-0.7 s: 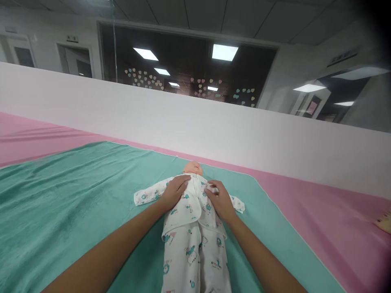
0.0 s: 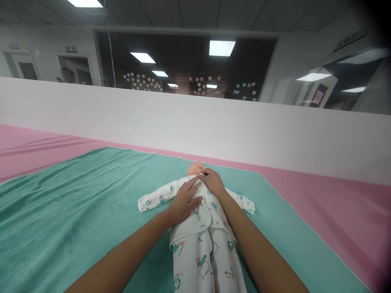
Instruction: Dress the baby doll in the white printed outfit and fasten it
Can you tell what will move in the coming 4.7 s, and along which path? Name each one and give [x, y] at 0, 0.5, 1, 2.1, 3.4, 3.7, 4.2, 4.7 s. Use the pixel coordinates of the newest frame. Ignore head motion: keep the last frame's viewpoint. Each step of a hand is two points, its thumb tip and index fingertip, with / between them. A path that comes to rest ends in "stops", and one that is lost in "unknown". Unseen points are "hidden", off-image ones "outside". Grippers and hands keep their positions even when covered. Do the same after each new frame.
left hand: [202, 198]/[204, 183] [196, 178]/[199, 179] [200, 174]/[198, 179] [203, 175]/[200, 178] [204, 179]/[202, 175] [205, 180]/[204, 177] [202, 179]/[203, 175] [205, 178]/[203, 180]

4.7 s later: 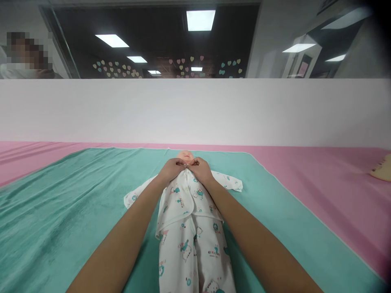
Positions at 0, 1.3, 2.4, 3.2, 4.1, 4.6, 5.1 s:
left hand: [188, 166]/[188, 167] [180, 166]/[187, 167] [187, 176]/[187, 177] [189, 172]/[187, 174] [188, 171]/[187, 173] [190, 172]/[188, 175] [186, 175]/[185, 172]
right hand: [188, 166]/[191, 166] [191, 167]/[184, 167] [192, 175]/[193, 176] [190, 171]/[192, 175] [192, 172]/[193, 177] [189, 178]/[193, 175] [189, 176]/[191, 175]

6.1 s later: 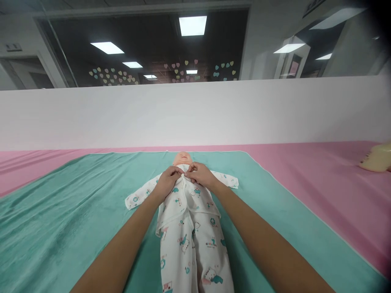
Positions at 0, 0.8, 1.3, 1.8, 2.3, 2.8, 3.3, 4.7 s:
left hand: [180, 174]/[184, 173] [177, 177]/[185, 178] [184, 190]/[187, 190] [187, 186]/[187, 189] [187, 193]/[187, 192] [187, 186]/[184, 189] [186, 187]/[184, 191] [182, 192]/[181, 188]
right hand: [185, 174]/[189, 174] [192, 193]/[193, 192] [193, 188]/[191, 191] [193, 187]/[191, 187] [191, 188]/[191, 189] [188, 190]/[189, 189] [188, 188]/[191, 189] [186, 194]/[189, 190]

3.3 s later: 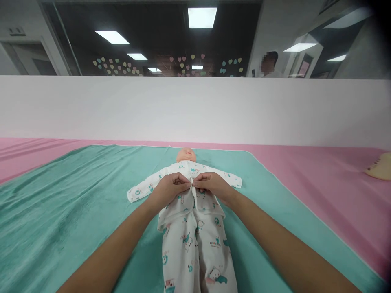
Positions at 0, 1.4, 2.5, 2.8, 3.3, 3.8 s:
left hand: [191, 184]/[188, 187] [185, 188]/[185, 184] [187, 184]/[188, 186] [186, 182]/[191, 185] [182, 184]/[191, 186] [181, 183]/[192, 176]
right hand: [193, 184]/[195, 186] [190, 190]/[194, 187] [192, 186]/[192, 186] [193, 184]/[193, 186] [196, 204]/[197, 203] [234, 181]/[236, 179]

